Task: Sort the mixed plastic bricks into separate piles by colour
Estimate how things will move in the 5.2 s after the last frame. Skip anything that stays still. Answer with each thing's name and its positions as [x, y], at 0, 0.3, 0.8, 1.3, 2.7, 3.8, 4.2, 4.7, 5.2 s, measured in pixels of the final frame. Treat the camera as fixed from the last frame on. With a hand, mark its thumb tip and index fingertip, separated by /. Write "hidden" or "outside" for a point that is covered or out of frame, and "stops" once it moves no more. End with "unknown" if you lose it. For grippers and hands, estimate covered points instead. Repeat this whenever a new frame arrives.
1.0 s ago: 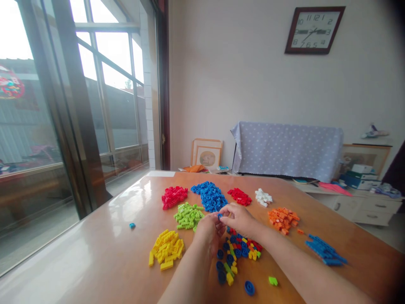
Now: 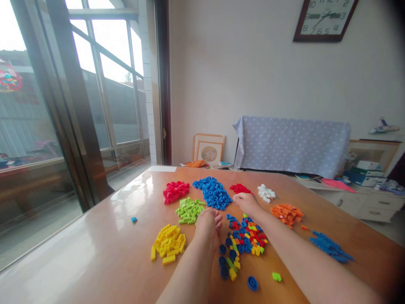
right hand: [235, 199]/[237, 205] [251, 211]/[250, 212] [260, 230]/[257, 227] [256, 224]/[255, 227] [268, 248]/[261, 245] [250, 224]/[248, 221] [248, 222]/[246, 223] [244, 226]/[243, 227] [244, 222]/[237, 217]

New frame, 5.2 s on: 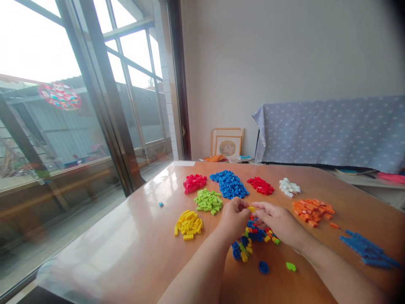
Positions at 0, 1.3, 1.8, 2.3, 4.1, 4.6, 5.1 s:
left hand: [250, 212]/[249, 210] [198, 182]/[202, 182] [210, 185]/[212, 187] [229, 192]/[229, 196] [213, 187]/[209, 186] unknown

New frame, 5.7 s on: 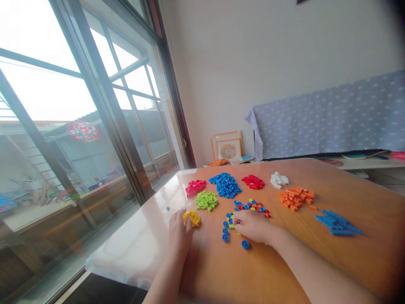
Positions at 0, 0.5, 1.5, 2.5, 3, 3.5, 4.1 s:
long lime green brick: [232, 226] [232, 226] hidden hidden [199, 195] [206, 194] hidden
left hand: [188, 218]/[187, 211] [197, 220]/[196, 214] [231, 224]/[234, 223] [233, 223]/[235, 221] [202, 195]/[201, 195] [211, 193]/[211, 192] [235, 212]/[239, 209]
right hand: [240, 227]/[238, 228] [239, 225]/[239, 226] [239, 224]/[241, 226] [243, 211]/[243, 214] [243, 207]/[244, 212] [251, 199]/[250, 203] [264, 207]/[264, 210]

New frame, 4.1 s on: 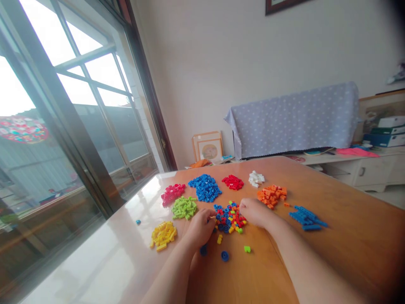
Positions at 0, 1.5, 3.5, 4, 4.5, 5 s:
left hand: [214, 221]/[218, 217] [221, 229]/[227, 226] [211, 222]/[217, 222] [207, 219]/[212, 221] [204, 218]/[210, 219] [206, 218]/[211, 217]
right hand: [243, 210]/[243, 214] [244, 220]/[240, 221] [252, 198]/[250, 195] [227, 221]/[224, 223] [223, 224]/[219, 225] [222, 225]/[220, 225]

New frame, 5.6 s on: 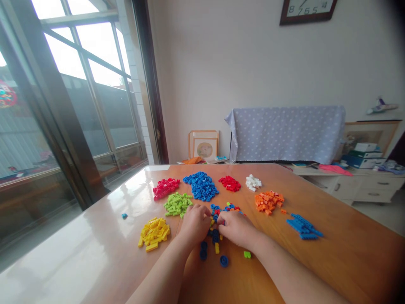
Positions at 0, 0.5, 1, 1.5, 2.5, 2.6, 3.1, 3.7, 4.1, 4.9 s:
left hand: [206, 218]/[210, 218] [204, 218]/[208, 216] [203, 216]/[206, 215] [204, 218]/[207, 217] [204, 219]/[208, 217] [205, 219]/[209, 218] [206, 218]/[211, 218] [204, 210]/[203, 203] [202, 210]/[200, 203] [204, 208]/[203, 203]
right hand: [221, 228]/[221, 228] [252, 209]/[253, 212] [254, 207]/[253, 209] [249, 205]/[246, 205] [242, 216]/[240, 216] [242, 217]/[240, 218] [234, 217]/[236, 217] [219, 199]/[221, 200] [205, 186]/[208, 187] [238, 211]/[236, 210]

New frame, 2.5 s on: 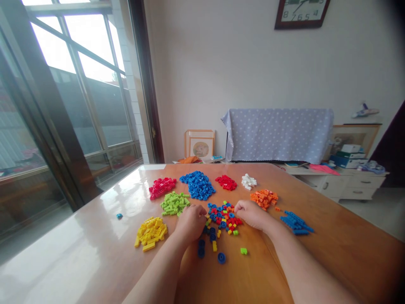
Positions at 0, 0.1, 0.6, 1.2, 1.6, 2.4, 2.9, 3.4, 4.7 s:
left hand: [202, 218]/[206, 216] [202, 218]/[207, 216] [204, 217]/[208, 217] [201, 209]/[200, 202] [199, 209]/[197, 202] [202, 206]/[201, 202] [201, 210]/[205, 206] [206, 213]/[209, 208] [214, 219]/[214, 220]
right hand: [239, 214]/[236, 214] [238, 215]/[237, 216] [231, 215]/[233, 215] [216, 198]/[218, 199] [202, 185]/[205, 186] [235, 209]/[233, 209] [237, 213]/[233, 212] [234, 214]/[230, 213] [224, 219]/[223, 219]

